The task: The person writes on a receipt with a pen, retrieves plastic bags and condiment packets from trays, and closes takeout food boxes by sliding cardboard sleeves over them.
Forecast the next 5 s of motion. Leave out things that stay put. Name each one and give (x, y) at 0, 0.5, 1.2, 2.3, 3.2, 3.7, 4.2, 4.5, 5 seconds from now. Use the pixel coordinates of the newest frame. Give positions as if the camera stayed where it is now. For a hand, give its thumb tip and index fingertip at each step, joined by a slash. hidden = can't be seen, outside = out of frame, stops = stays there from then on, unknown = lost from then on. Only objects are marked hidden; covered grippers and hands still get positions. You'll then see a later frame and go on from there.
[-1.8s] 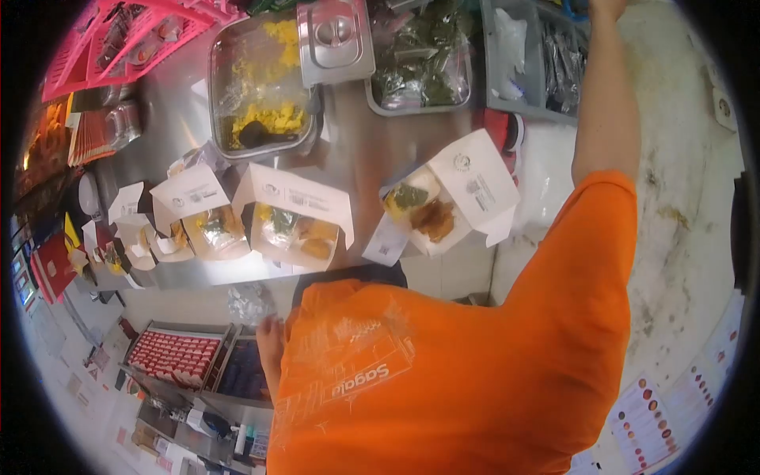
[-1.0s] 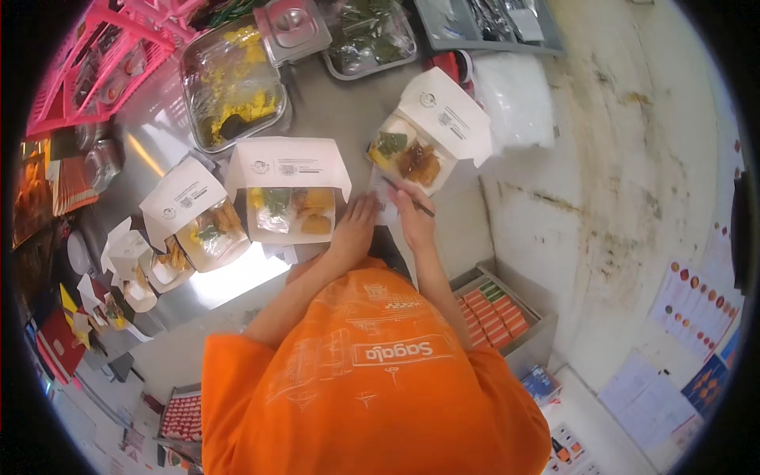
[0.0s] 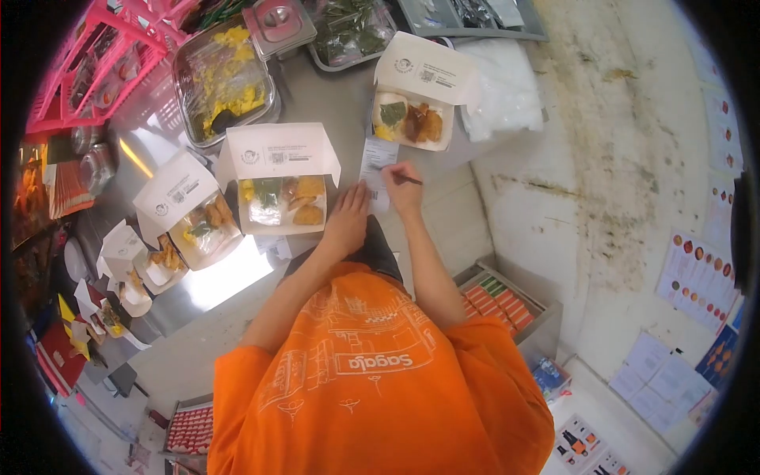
black pen: (401, 177) (422, 181) (280, 237) (291, 221) (270, 214) (272, 225) (323, 212) (314, 258) (313, 236)
left hand: (359, 223)/(365, 191) (368, 241)/(362, 230) (263, 276)/(255, 253) (274, 273)/(259, 241) (284, 274)/(266, 245) (288, 274)/(268, 244) (254, 291)/(252, 288) (222, 343)/(226, 334) (198, 379)/(210, 379)
right hand: (383, 172)/(389, 174) (406, 171)/(409, 175) (266, 235)/(272, 234) (272, 215)/(279, 213) (261, 212)/(265, 210) (264, 222)/(269, 220) (306, 212)/(306, 221) (305, 259)/(314, 264) (299, 293)/(305, 296)

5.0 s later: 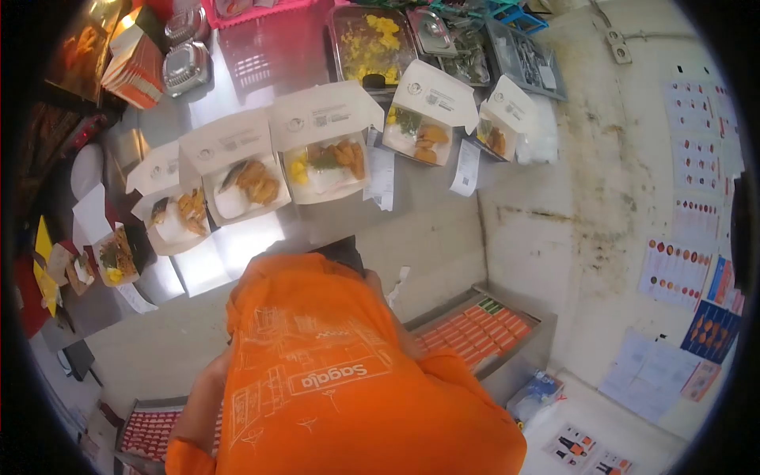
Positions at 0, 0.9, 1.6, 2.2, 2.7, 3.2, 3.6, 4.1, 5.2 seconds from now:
black pen: (425, 199) (431, 165) (285, 208) (128, 303) (120, 299) (129, 297) (130, 305) (135, 297) hidden
left hand: (254, 343)/(263, 347) (230, 348)/(232, 329) (206, 310)/(202, 303) (136, 307)/(111, 289) (135, 306)/(109, 287) (135, 307)/(110, 288) (137, 309)/(109, 288) (139, 316)/(109, 289) (271, 301)/(268, 300)
right hand: (356, 272)/(359, 278) (420, 157)/(416, 159) (269, 210)/(271, 220) (121, 309)/(123, 304) (116, 299)/(117, 296) (125, 299)/(126, 296) (127, 306)/(128, 303) (129, 303)/(135, 302) (363, 288)/(377, 274)

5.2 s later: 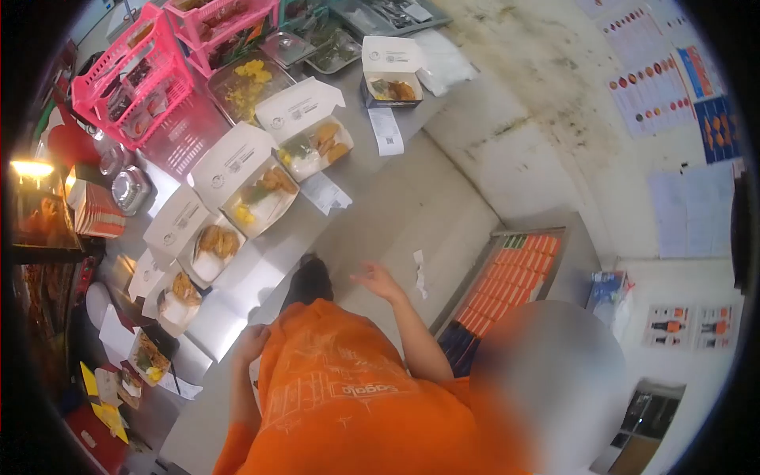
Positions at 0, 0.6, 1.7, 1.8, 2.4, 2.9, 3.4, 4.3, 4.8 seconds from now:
orange Mang Katsu takeout box: (391, 81) (391, 81) (400, 95) (400, 94) (399, 95) (398, 94) (404, 89) (364, 78) (360, 81)
left hand: (271, 329)/(273, 331) (397, 148)/(398, 131) (380, 102)/(375, 96) (381, 104)/(376, 101) (394, 100)/(377, 77) (407, 104)/(394, 77) (413, 100)/(399, 72) (380, 86)/(351, 66) (428, 122)/(422, 115)
right hand: (352, 282)/(362, 264) (431, 167)/(431, 169) (421, 81)/(418, 78) (421, 80)/(416, 77) (419, 90)/(417, 82) (417, 97)/(402, 88) (425, 94)/(410, 88) (455, 55)/(456, 56) (465, 50)/(470, 57)

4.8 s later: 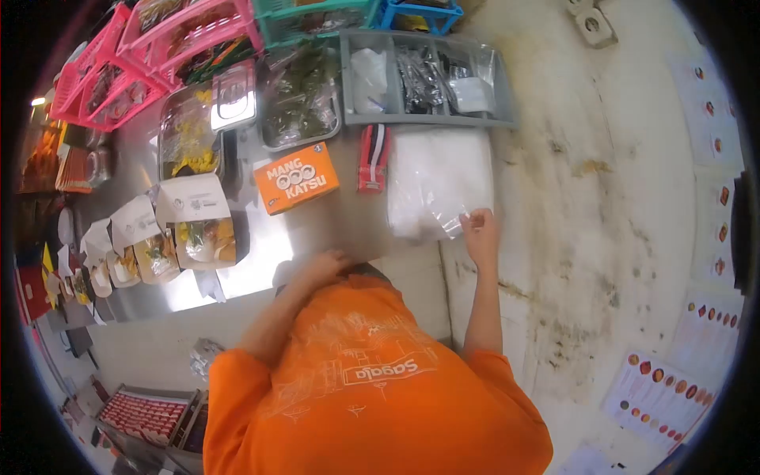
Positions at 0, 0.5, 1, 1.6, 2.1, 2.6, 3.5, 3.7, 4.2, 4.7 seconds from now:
clear plastic carrier bag: (442, 190) (420, 229) (339, 309) (310, 366) (291, 373) (300, 386) (261, 417) (252, 413) (314, 355) (321, 307)
left hand: (346, 273)/(349, 258) (403, 277)/(399, 218) (231, 367)/(225, 328) (293, 414)/(281, 399) (275, 416)/(279, 399) (295, 420)/(298, 409) (273, 455)/(276, 459) (255, 463)/(252, 463) (300, 407)/(296, 400) (274, 348)/(274, 333)
right hand: (468, 208)/(470, 220) (422, 236)/(429, 244) (491, 212)/(485, 219) (307, 330)/(329, 300) (252, 344)/(257, 339) (252, 374)/(267, 363) (266, 410)/(250, 408) (278, 385)/(279, 386) (366, 364)/(363, 355) (358, 245)/(363, 250)

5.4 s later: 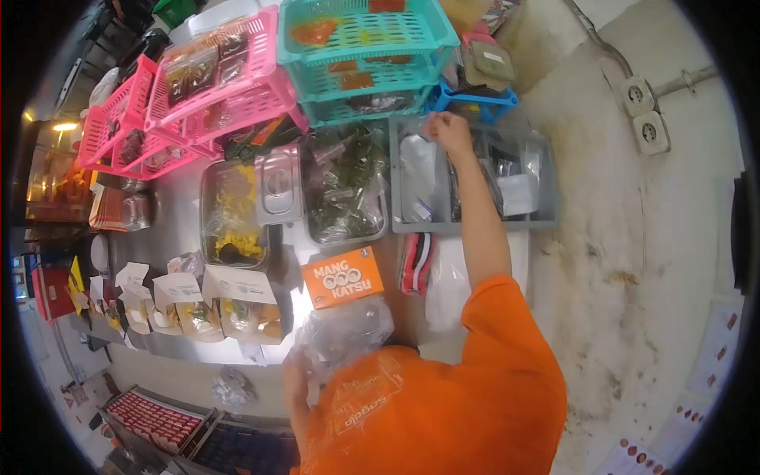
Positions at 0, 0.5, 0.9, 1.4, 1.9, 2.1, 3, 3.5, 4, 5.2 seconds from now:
small translucent plastic packet: (418, 160) (418, 160) (415, 156) (424, 155) (409, 160) (407, 156) (395, 147) hidden hidden hidden
left hand: (301, 350)/(307, 348) (298, 343)/(307, 344) (304, 334)/(311, 334) (303, 338)/(308, 338) (305, 335)/(305, 334) (300, 340)/(301, 339) (302, 335)/(310, 333) (289, 329)/(302, 331) (295, 330)/(304, 330) (295, 343)/(301, 338)
right hand: (427, 116)/(425, 125) (444, 190)/(448, 187) (400, 158)/(403, 159) (424, 130)/(428, 134) (400, 165)/(408, 164) (407, 150)/(416, 154) (376, 119)/(394, 108) (334, 341)/(327, 332) (486, 154)/(481, 159) (336, 321)/(341, 318)

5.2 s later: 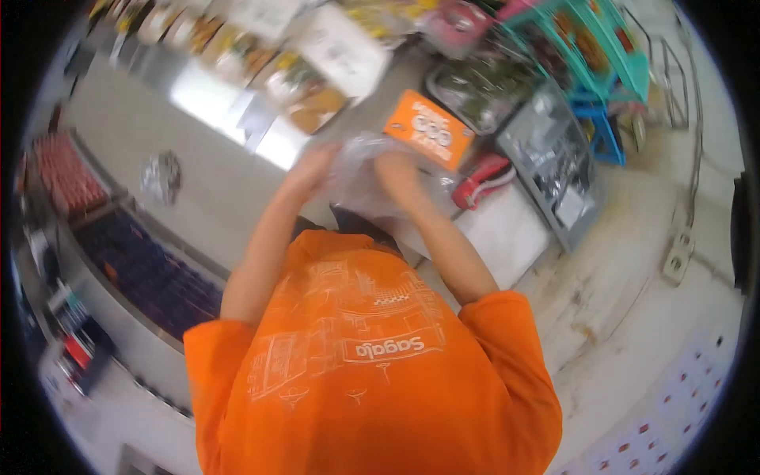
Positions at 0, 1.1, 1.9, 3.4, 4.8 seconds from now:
orange Mang Katsu takeout box: (429, 129) hidden hidden (426, 128) (440, 141)
white paper receipt: hidden (394, 186) (412, 168) (329, 210) (375, 162)
clear plastic carrier bag: (370, 175) hidden hidden (393, 184) (393, 184)
left hand: (341, 143)/(338, 148) (298, 274)/(283, 280) (296, 264)/(284, 271) (316, 186)/(314, 162) (429, 122)/(400, 126)
right hand: (383, 163)/(386, 166) (392, 182)/(397, 184) (401, 177)/(410, 176) (434, 153)/(446, 122) (444, 162)/(473, 127)

